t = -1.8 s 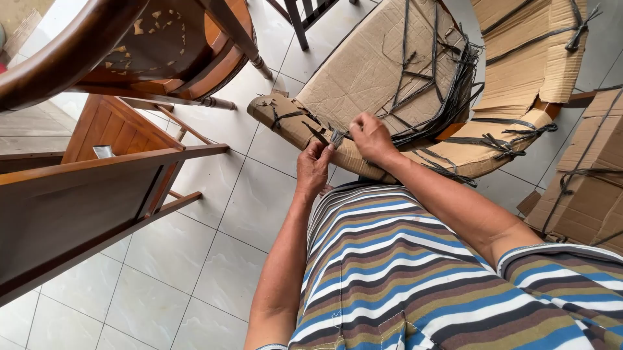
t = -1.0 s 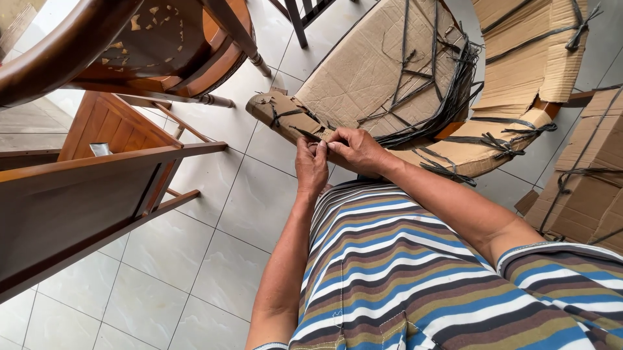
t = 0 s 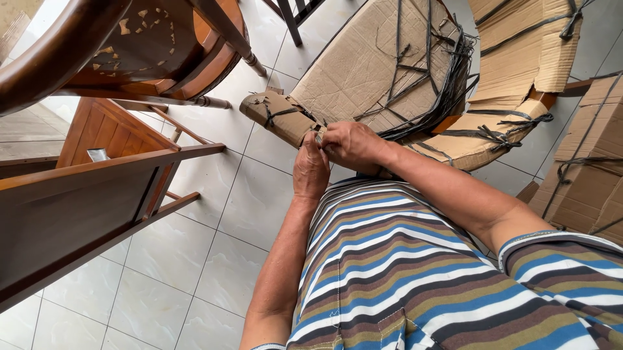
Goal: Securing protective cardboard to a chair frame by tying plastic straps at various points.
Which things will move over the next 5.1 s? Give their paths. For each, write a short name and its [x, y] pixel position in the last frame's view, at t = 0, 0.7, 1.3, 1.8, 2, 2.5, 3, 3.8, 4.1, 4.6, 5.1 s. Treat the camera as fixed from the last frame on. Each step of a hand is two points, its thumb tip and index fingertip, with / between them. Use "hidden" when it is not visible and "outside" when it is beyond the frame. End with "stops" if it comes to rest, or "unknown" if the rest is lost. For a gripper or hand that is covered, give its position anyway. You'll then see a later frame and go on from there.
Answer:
cardboard-wrapped wooden armchair: [422, 83] [422, 83] [422, 83] [422, 83] [404, 103] [491, 103] [582, 82] [489, 71] [476, 50] [466, 38] [438, 47]
black plastic strap: [320, 137] [323, 153] [327, 146] stops
left hand: [320, 152]/[315, 133] [324, 152]/[319, 153] [321, 161]/[319, 163] [298, 235]/[296, 240] [299, 235]/[300, 239] [335, 218]/[322, 214] [433, 180]/[424, 169] [434, 167]/[415, 156] [420, 127]/[400, 123] [418, 128]/[405, 135] [412, 132]/[404, 138]
right hand: [326, 148]/[327, 148] [323, 148]/[322, 152] [329, 131]/[337, 133] [402, 154]/[407, 145] [399, 156]/[406, 140] [441, 160]/[450, 134] [559, 118]/[588, 89] [560, 85]/[585, 46] [519, 49]/[511, 39] [454, 94]/[451, 91] [451, 107]/[451, 107]

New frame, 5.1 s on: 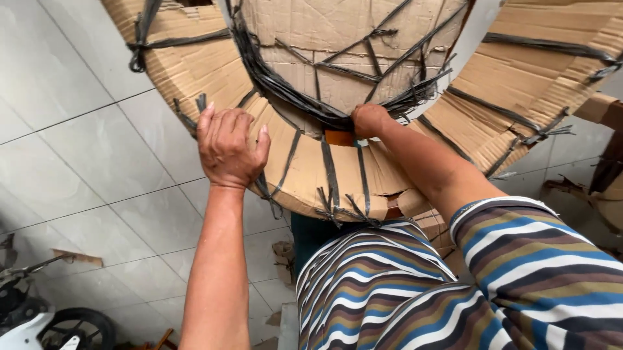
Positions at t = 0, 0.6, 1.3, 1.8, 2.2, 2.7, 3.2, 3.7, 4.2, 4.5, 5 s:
cardboard-wrapped wooden armchair: [341, 83] [338, 84] [332, 77] [334, 69] [339, 50] stops
black plastic strap: hidden hidden [337, 108] [337, 81] [374, 179] [336, 202] [341, 181] [323, 199] [376, 198] [407, 206] [416, 217]
left hand: [265, 125]/[253, 122] [260, 131]/[253, 127] [251, 126]/[248, 122] [253, 129]/[250, 124] [300, 173]/[297, 139] [356, 198]/[364, 210] [234, 114]/[246, 132] [334, 185]/[337, 195] [219, 109]/[237, 129] [204, 105]/[222, 128] [250, 156]/[263, 159]
right hand: [358, 122]/[359, 121] [379, 105]/[376, 102] [342, 118]/[345, 117] [367, 106]/[349, 90] [388, 218]/[366, 184] [343, 242]/[354, 195] [433, 227]/[416, 228] [332, 246]/[341, 209] [470, 239]/[447, 235] [514, 246]/[495, 248] [523, 254]/[528, 247]

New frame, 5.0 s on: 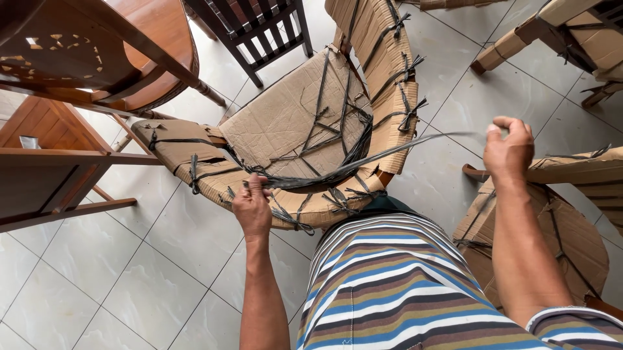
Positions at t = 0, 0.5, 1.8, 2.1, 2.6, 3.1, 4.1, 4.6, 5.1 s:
black plastic strap: [380, 156] [334, 188] [466, 141] [463, 129] [475, 40] [418, 61] [326, 60] outside outside
left hand: [255, 176]/[267, 181] [323, 182]/[328, 188] [427, 147]/[431, 164] [424, 135]/[427, 146] [387, 120]/[387, 123] [354, 97]/[355, 100] [334, 49]/[339, 47] outside outside
right hand: [495, 128]/[496, 123] [348, 191]/[344, 194] [494, 123]/[492, 130] [496, 117]/[495, 121] [509, 39]/[506, 40] [418, 59]/[417, 61] [402, 37]/[408, 47] outside outside

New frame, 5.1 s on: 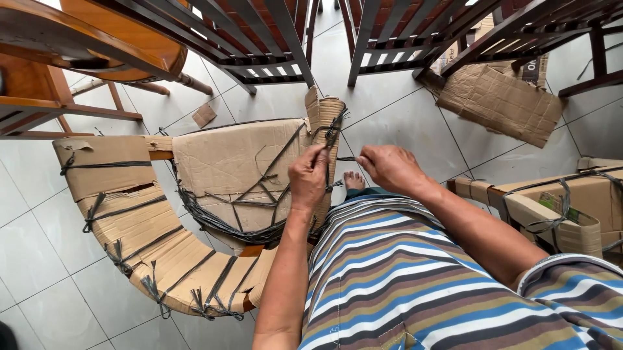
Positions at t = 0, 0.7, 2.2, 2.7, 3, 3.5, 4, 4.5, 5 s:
black plastic strap: [345, 158] [340, 153] [325, 151] [327, 150] [328, 156] [346, 152] [321, 138] [312, 135] [323, 148]
left hand: [326, 149]/[330, 150] [337, 153]/[339, 159] [317, 152]/[318, 144] [315, 153]/[313, 155] [309, 164]/[309, 171] [342, 155]/[336, 142] [330, 146]/[332, 146] [318, 141]/[315, 139] [324, 155]/[314, 136]
right hand: [360, 159]/[365, 166] [346, 140]/[340, 139] [333, 152]/[332, 154] [341, 146]/[340, 146] [359, 152]/[360, 156] [366, 150]/[369, 155] [328, 146]/[318, 141] [327, 150]/[326, 147] [329, 149]/[326, 146]

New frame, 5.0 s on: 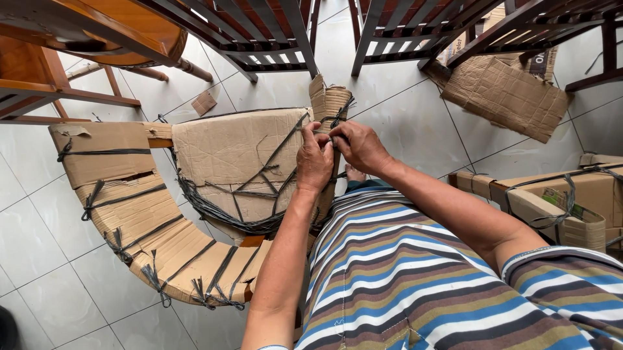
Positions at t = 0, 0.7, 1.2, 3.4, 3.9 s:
cardboard-wrapped wooden armchair: [224, 192] [224, 192] [224, 192] [224, 192] [235, 205]
black plastic strap: [328, 138] [331, 145] [333, 147] [345, 138] [345, 138]
left hand: [329, 146]/[319, 125] [331, 154]/[329, 144] [324, 152]/[325, 153] outside/[269, 333] [232, 337]/[219, 318]
right hand: [335, 139]/[332, 136] [334, 141]/[331, 145] [340, 138]/[343, 142] [361, 226]/[379, 208] [315, 183]/[343, 159]

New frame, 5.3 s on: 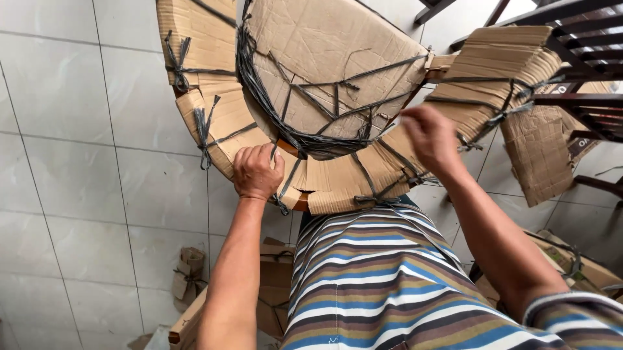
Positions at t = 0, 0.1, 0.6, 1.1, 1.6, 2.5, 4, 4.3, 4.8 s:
cardboard-wrapped wooden armchair: [336, 97] [328, 95] [306, 93] [314, 93] [314, 108] [308, 116] stops
black plastic strap: hidden hidden [293, 140] [275, 111] [330, 101] [318, 198] [375, 218] [373, 224] [345, 222]
left hand: [275, 153]/[272, 147] [274, 153]/[270, 147] [268, 149]/[263, 144] [269, 152]/[264, 147] [276, 155]/[271, 149] [241, 132]/[249, 122] [247, 197]/[234, 206] [209, 175]/[199, 191] [159, 161]/[154, 175]
right hand: [400, 120]/[399, 112] [357, 128]/[354, 126] [296, 146]/[297, 143] [287, 116]/[289, 119] [352, 118]/[341, 113] [385, 240]/[376, 246] [507, 244]/[488, 248] [516, 266]/[499, 266] [506, 273]/[486, 273]

